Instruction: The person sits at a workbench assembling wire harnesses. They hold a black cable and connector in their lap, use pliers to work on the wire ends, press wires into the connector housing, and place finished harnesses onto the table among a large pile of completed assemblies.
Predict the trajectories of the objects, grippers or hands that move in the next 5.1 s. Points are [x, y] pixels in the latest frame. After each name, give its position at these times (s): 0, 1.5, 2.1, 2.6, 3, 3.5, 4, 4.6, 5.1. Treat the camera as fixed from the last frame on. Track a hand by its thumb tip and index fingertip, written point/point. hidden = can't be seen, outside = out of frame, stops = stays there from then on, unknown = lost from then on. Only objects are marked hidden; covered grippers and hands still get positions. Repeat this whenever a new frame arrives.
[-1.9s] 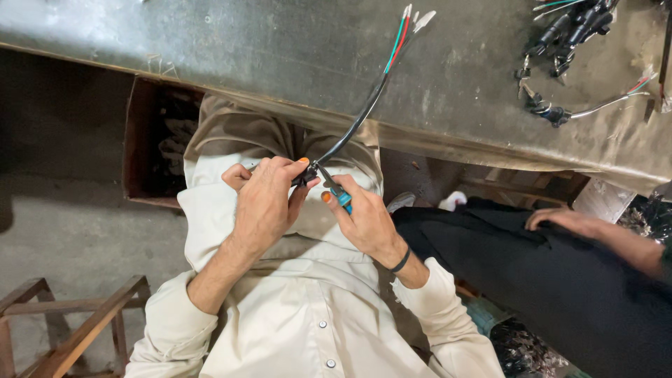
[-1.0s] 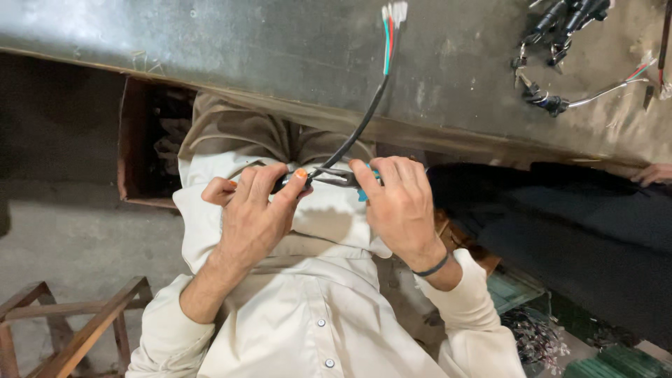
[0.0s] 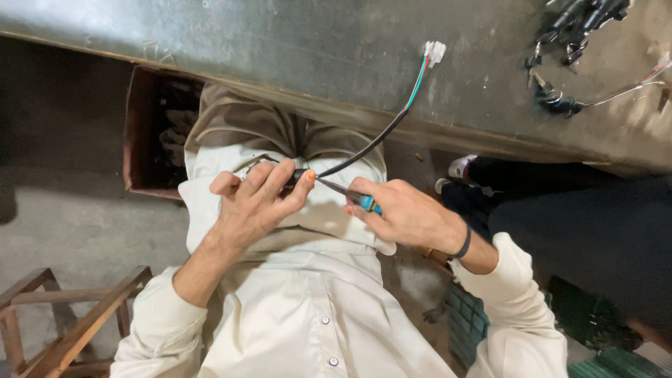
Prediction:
blue-handled needle-nose pliers: [359, 198] [341, 190] [348, 188] [349, 187] [350, 191] [343, 191] [343, 198] [344, 200] [351, 192]
black ignition switch wire harness: [366, 150] [354, 131] [348, 126] [346, 126] [347, 127] [361, 137] [350, 128] [348, 125] [345, 131]
left hand: [294, 178]/[311, 176] [311, 178]/[299, 158] [306, 176]/[293, 157] [309, 178]/[296, 159] [308, 178]/[297, 164] [322, 184]/[314, 165] [309, 180]/[294, 163] [303, 180]/[288, 158] [308, 183]/[298, 168]
right hand: [354, 210]/[352, 199] [337, 195]/[337, 173] [352, 195]/[341, 172] [367, 196]/[348, 168] [366, 208]/[350, 175] [356, 203]/[342, 180] [336, 206]/[339, 183] [342, 208]/[342, 185] [368, 203]/[353, 174]

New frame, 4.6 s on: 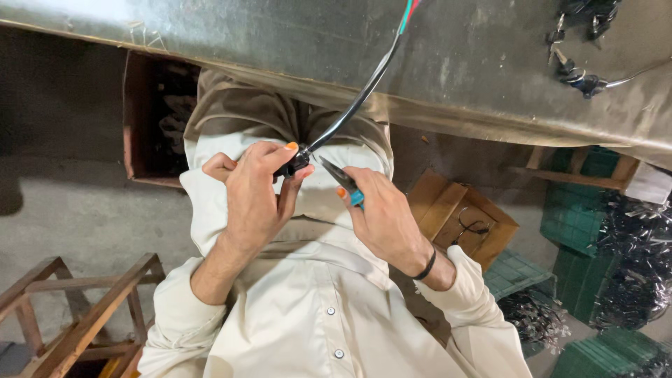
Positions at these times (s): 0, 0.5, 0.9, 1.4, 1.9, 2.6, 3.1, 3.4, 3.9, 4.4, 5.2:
blue-handled needle-nose pliers: [350, 188] [357, 179] [358, 180] [358, 184] [359, 185] [359, 178] [364, 174] [367, 175] [354, 179] [351, 176] [355, 180]
black ignition switch wire harness: [353, 109] [350, 115] [349, 115] [352, 117] [353, 119] [351, 121] [367, 149] [367, 149] [391, 165] [371, 132] [382, 161]
left hand: [307, 168]/[291, 145] [312, 171]/[302, 156] [311, 172]/[301, 159] [309, 174]/[299, 159] [311, 173]/[300, 159] [308, 183]/[304, 168] [308, 183]/[311, 177] [315, 189]/[305, 167] [332, 213]/[314, 190] [326, 184]/[308, 167] [330, 214]/[314, 193]
right hand: [348, 196]/[348, 172] [374, 191]/[359, 161] [374, 190]/[359, 163] [374, 192]/[359, 165] [374, 186]/[361, 161] [371, 186]/[361, 162] [375, 170]/[372, 169] [378, 174]/[368, 163] [331, 177]/[338, 159] [345, 186]/[347, 169] [339, 180]/[345, 161]

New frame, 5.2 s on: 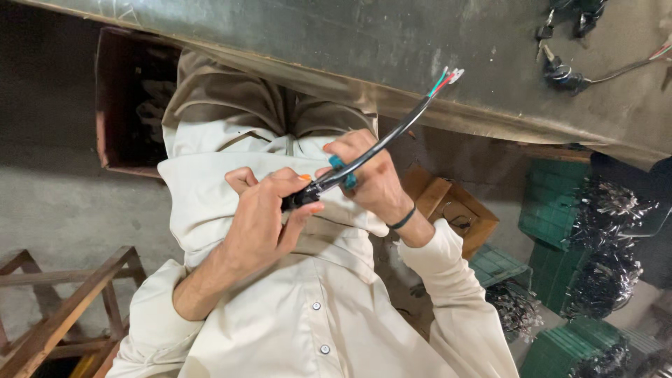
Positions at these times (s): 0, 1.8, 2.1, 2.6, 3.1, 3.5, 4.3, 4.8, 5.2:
blue-handled needle-nose pliers: [342, 172] outside stops
black ignition switch wire harness: hidden hidden [355, 87] [237, 59] [303, 110] [392, 157] [378, 197] [378, 193] [387, 152]
left hand: [316, 207]/[300, 185] outside [322, 156]/[314, 143] [292, 118]/[306, 96] [276, 83]/[300, 62] [325, 134]/[315, 97] [313, 172]/[317, 159] [312, 178]/[310, 164] [327, 162]/[322, 143]
right hand: [326, 172]/[332, 153] [432, 18]/outside [369, 105]/[351, 91] [299, 160]/[313, 155] [364, 180]/[387, 196] [354, 167]/[375, 146] [348, 196]/[344, 185] [335, 190]/[331, 175] [341, 164]/[333, 149]

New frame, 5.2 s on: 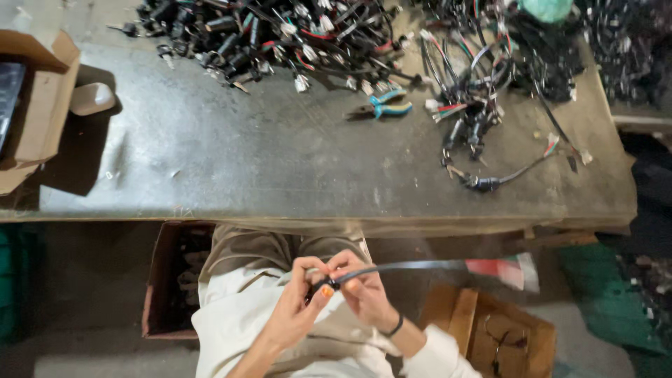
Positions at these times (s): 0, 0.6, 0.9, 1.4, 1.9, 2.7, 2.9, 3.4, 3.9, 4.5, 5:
blue-handled needle-nose pliers: [379, 107] [379, 107] [379, 107] [384, 139] [320, 292] [325, 287] [324, 287] [332, 291] [346, 289] [360, 261] [390, 171]
black ignition switch wire harness: [373, 269] [359, 265] [350, 259] [301, 205] [324, 241] [314, 235] [320, 235] [327, 238] [351, 265] [342, 215] hidden
left hand: [326, 287]/[320, 273] [323, 295]/[312, 255] [314, 292]/[310, 255] [285, 264]/[272, 244] [291, 278]/[287, 265] [296, 279]/[281, 265] [295, 281]/[283, 266] [310, 287]/[294, 267] [329, 324]/[314, 298] [336, 258]/[317, 240] [435, 94]/[449, 67]
right hand: [337, 286]/[328, 275] [337, 286]/[329, 278] [323, 285]/[317, 273] [386, 153]/[399, 145] [332, 318]/[320, 290] [321, 295]/[320, 276] [322, 295]/[320, 274] [326, 299]/[326, 281] [332, 279]/[340, 282] [358, 266]/[358, 246] [376, 173]/[395, 149]

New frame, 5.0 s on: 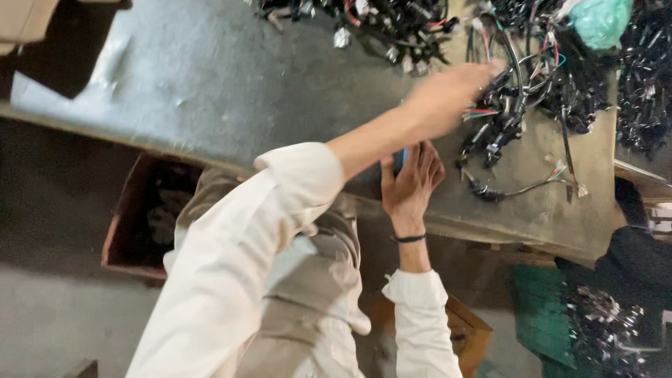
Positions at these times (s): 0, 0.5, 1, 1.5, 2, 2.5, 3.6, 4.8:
blue-handled needle-nose pliers: [402, 158] [406, 139] [409, 147] stops
black ignition switch wire harness: hidden hidden [344, 92] [362, 217] [272, 189] [265, 187] [339, 244] [340, 271]
black ignition switch harness with white plug: hidden hidden [380, 56] [385, 71] stops
left hand: [468, 90]/[491, 65] [364, 20]/[355, 9] [348, 86]/[351, 89] [306, 228]/[326, 200] [312, 231]/[303, 236] [307, 201]/[279, 227] [284, 264]/[293, 249] [288, 268]/[279, 257]
right hand: [385, 156]/[411, 136] [378, 149]/[408, 129] [384, 160]/[422, 149] [401, 221]/[399, 210] [300, 268]/[319, 259] [290, 290]/[305, 295] [310, 246]/[306, 239] [310, 274]/[303, 267]

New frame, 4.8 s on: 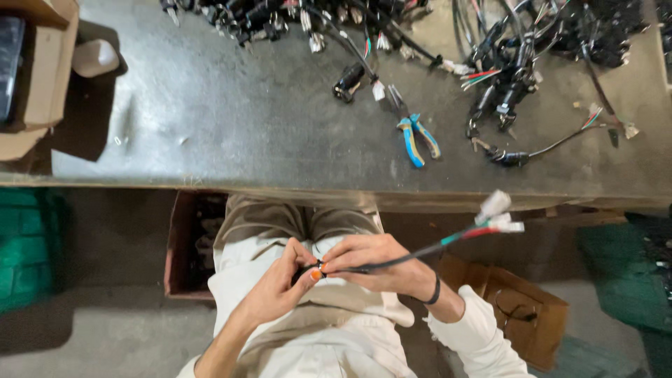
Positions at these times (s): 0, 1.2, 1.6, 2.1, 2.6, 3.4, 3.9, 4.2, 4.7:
blue-handled needle-nose pliers: [412, 128] [412, 128] [409, 126] [330, 259] [343, 241] [334, 255] [350, 258] [334, 263] [368, 225]
black ignition switch wire harness: [368, 268] [362, 227] [321, 177] [328, 206] [350, 222] [334, 201] [373, 243] [335, 214] [342, 176]
left hand: [319, 273]/[309, 263] [327, 250]/[328, 220] [295, 238]/[283, 216] [300, 243]/[293, 228] [311, 258]/[307, 243] [315, 251]/[299, 234] [335, 294]/[324, 270] [319, 264]/[303, 249] [337, 221]/[324, 201]
right hand: [337, 276]/[327, 269] [345, 237]/[340, 232] [399, 149]/[414, 150] [339, 291]/[324, 264] [336, 234]/[346, 231] [333, 262]/[335, 245] [337, 245]/[349, 248] [342, 272]/[338, 253] [373, 225]/[365, 208]

